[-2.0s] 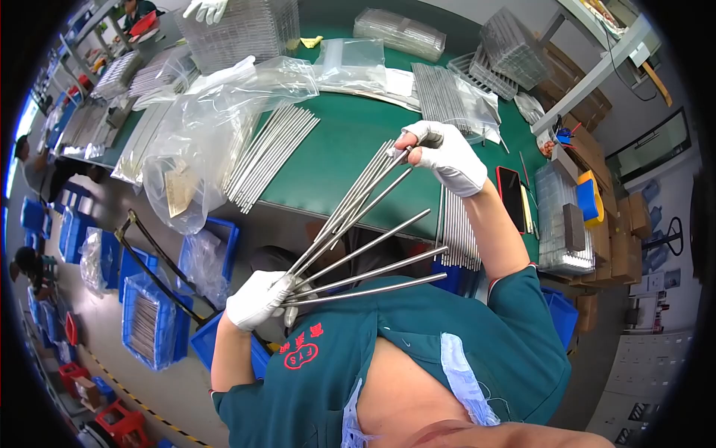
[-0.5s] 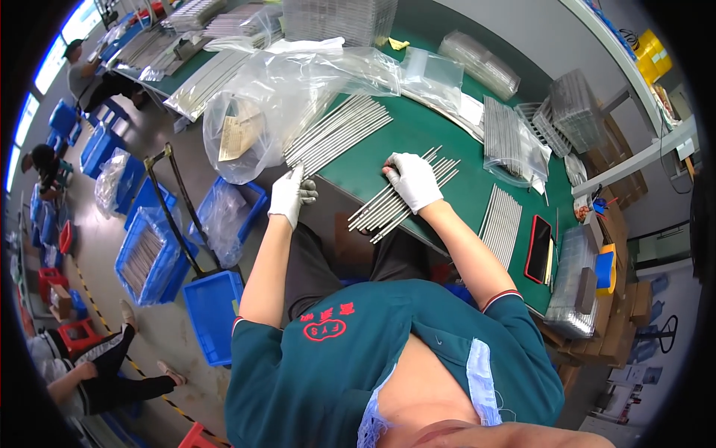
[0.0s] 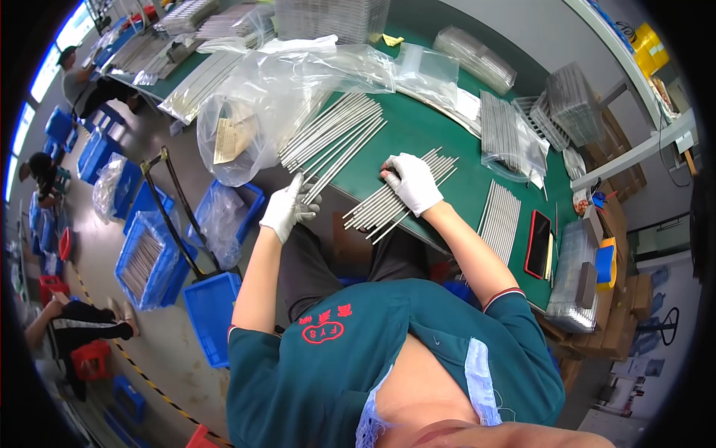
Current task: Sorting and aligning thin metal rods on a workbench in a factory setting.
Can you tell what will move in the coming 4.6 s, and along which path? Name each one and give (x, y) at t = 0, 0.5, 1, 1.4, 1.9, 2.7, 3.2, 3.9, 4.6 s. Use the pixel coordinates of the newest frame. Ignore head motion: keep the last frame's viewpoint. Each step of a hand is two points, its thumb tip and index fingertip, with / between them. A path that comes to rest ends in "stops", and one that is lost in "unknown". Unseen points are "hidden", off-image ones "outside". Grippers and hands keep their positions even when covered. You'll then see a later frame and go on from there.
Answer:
bunch of thin metal rods: (341, 156) (342, 158) (346, 165) (349, 163) (348, 174) (365, 185) (374, 195) (386, 210) (394, 225)
small metal ring gauge: hidden hidden hidden hidden (429, 158) (446, 187) (463, 177) (457, 180) (456, 178)
left hand: (301, 174)/(312, 188) (307, 188)/(307, 196) (330, 190)/(333, 207) (332, 190)/(331, 204) (300, 224)/(299, 233) (300, 236)/(294, 239) (302, 243)/(298, 245) (312, 249)/(307, 253) (323, 254)/(317, 263)
right hand: (384, 175)/(387, 171) (384, 175)/(388, 171) (383, 175)/(387, 172) (382, 175)/(386, 171) (434, 162)/(425, 151) (443, 199)/(441, 181) (461, 187)/(459, 171) (457, 191)/(454, 170) (453, 192)/(449, 171)

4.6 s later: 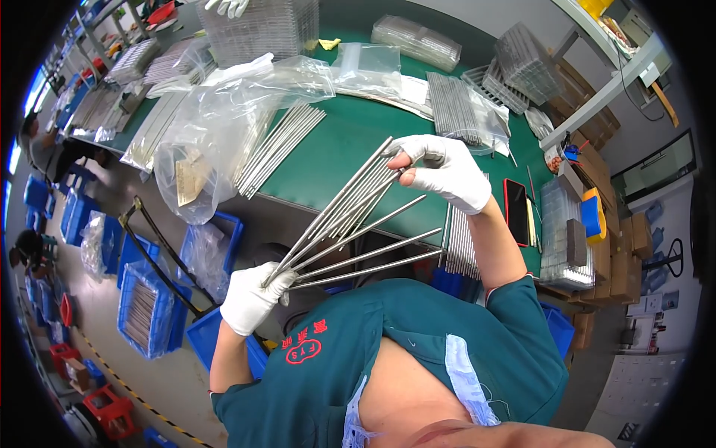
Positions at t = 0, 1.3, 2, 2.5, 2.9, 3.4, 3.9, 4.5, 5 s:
bunch of thin metal rods: (349, 231) (360, 250) (332, 193) (327, 171) (338, 195) hidden hidden hidden hidden
bunch of thin metal rods: hidden (282, 150) (282, 150) (282, 150) (283, 148) (290, 162) (292, 167) (292, 179) (291, 167)
left hand: (292, 273)/(290, 282) (305, 282)/(295, 295) (296, 237)/(295, 257) (319, 213)/(308, 193) (245, 180)/(261, 197) (261, 192)/(273, 207) (272, 194)/(276, 208) (286, 205)/(293, 222) (281, 203)/(282, 219)
right hand: (401, 185)/(394, 164) (411, 171)/(401, 155) (460, 101)/(450, 96) (319, 184)/(320, 178) (331, 185)/(335, 181) stops

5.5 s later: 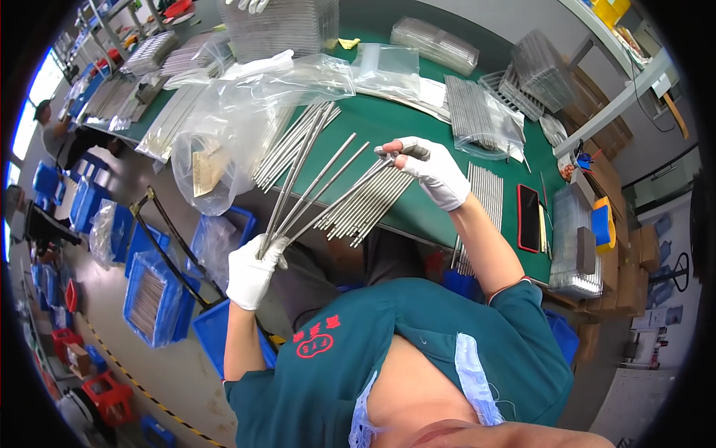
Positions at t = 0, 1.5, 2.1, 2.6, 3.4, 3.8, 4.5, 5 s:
bunch of thin metal rods: (313, 188) (347, 207) (357, 224) (366, 237) (366, 237) (373, 241) (327, 153) (349, 189)
small metal ring gauge: (388, 158) (411, 160) (421, 148) (414, 160) (427, 175) (415, 168) hidden hidden
left hand: (282, 240)/(283, 242) (298, 250)/(299, 254) (305, 254)/(309, 264) (308, 262)/(311, 271) (307, 263)/(305, 275) (314, 266)/(313, 276) (315, 186)/(301, 174) (348, 199)/(342, 190)
right hand: (395, 162)/(385, 149) (415, 170)/(408, 156) (421, 160)/(414, 144) (419, 170)/(411, 155) (430, 174)/(423, 160) (416, 176)/(407, 158) (375, 156)/(374, 152) (348, 174)/(351, 171)

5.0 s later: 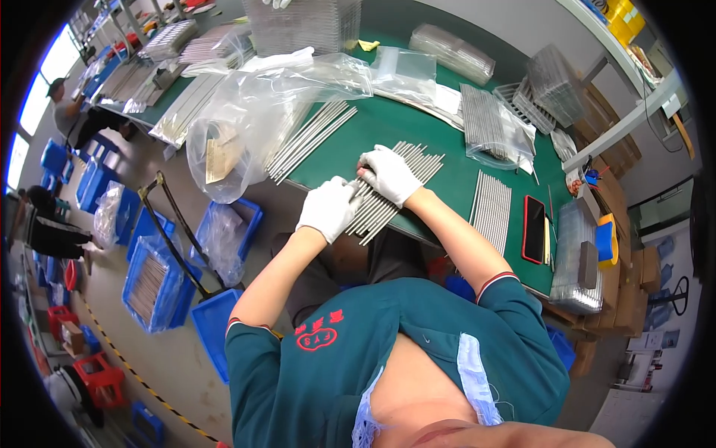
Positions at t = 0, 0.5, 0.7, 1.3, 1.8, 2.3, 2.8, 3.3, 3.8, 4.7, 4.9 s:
bunch of thin metal rods: (314, 141) (319, 139) (331, 144) (333, 156) (328, 160) (328, 167) (310, 145) (310, 176) (317, 187) (294, 181) (302, 180)
small metal ring gauge: hidden hidden hidden hidden hidden hidden hidden (394, 156) (404, 170) (393, 160) (391, 158)
left hand: (359, 198)/(353, 188) (306, 178)/(297, 161) (312, 177)/(307, 162) (323, 177)/(309, 172) (317, 193)/(313, 208) (314, 187)/(322, 201) (295, 197)/(299, 208) (270, 238)/(272, 249) (280, 243)/(281, 256) (267, 238)/(273, 252) (267, 242)/(274, 255)
right hand: (360, 173)/(363, 170) (355, 166)/(360, 165) (349, 164)/(355, 163) (345, 171)/(350, 170) (346, 171)/(350, 171) (349, 174)/(354, 172) (355, 176)/(358, 172) (399, 157)/(387, 145) (402, 177)/(394, 165) (360, 168)/(359, 163) (392, 158)/(383, 151)

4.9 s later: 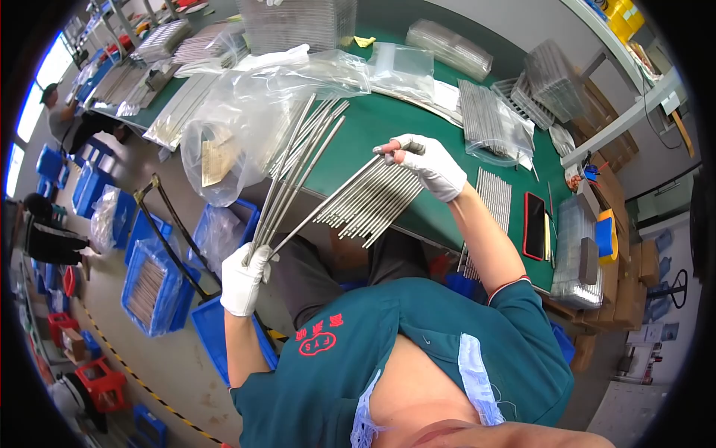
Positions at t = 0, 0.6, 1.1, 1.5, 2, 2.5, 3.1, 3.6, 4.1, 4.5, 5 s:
bunch of thin metal rods: (300, 181) (318, 184) (341, 199) (345, 203) (357, 212) (360, 223) (368, 234) (373, 238) (373, 249) (372, 246) (338, 148)
small metal ring gauge: (389, 157) (409, 168) (412, 154) (415, 164) (422, 157) (432, 154) (434, 145) (425, 156) (429, 175) (429, 176) hidden
left hand: (266, 245)/(273, 258) (283, 245)/(286, 258) (293, 255)/(291, 261) (295, 258)/(292, 261) (304, 259)/(302, 268) (300, 261)/(301, 272) (310, 266)/(308, 279) (315, 268)/(308, 285) (317, 274)/(311, 290) (316, 275)/(312, 289) (318, 185)/(311, 193)
right hand: (391, 157)/(381, 150) (407, 176)/(399, 163) (412, 160)/(405, 146) (416, 171)/(408, 159) (420, 165)/(413, 154) (429, 163)/(422, 150) (433, 148)/(422, 139) (423, 160)/(413, 149) (431, 183)/(425, 168) (428, 184)/(422, 171) (409, 132)/(405, 129)

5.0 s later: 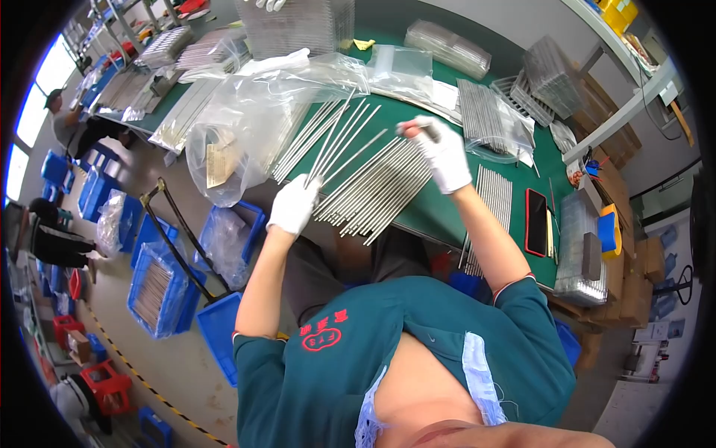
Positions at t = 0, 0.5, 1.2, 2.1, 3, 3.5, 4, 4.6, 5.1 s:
bunch of thin metal rods: (340, 148) (345, 163) (341, 178) hidden hidden hidden hidden hidden hidden
bunch of thin metal rods: (305, 138) (305, 138) (305, 138) (315, 130) (306, 156) (307, 154) (312, 148) (308, 173) (302, 161)
empty clear plastic bag: (310, 77) (328, 109) (335, 77) (352, 51) stops
left hand: (320, 184)/(314, 192) (326, 184)/(309, 184) (321, 83)/(324, 90) (326, 135)/(311, 120) (335, 205)/(312, 194) (299, 199)/(280, 168) (289, 187)/(284, 179) (298, 195)/(312, 205) (291, 196)/(295, 206)
right hand: (406, 130)/(403, 128) (334, 167)/(341, 164) (333, 165)/(340, 165) (334, 166)/(340, 165) (335, 164)/(339, 163) (343, 170)/(347, 168) unknown

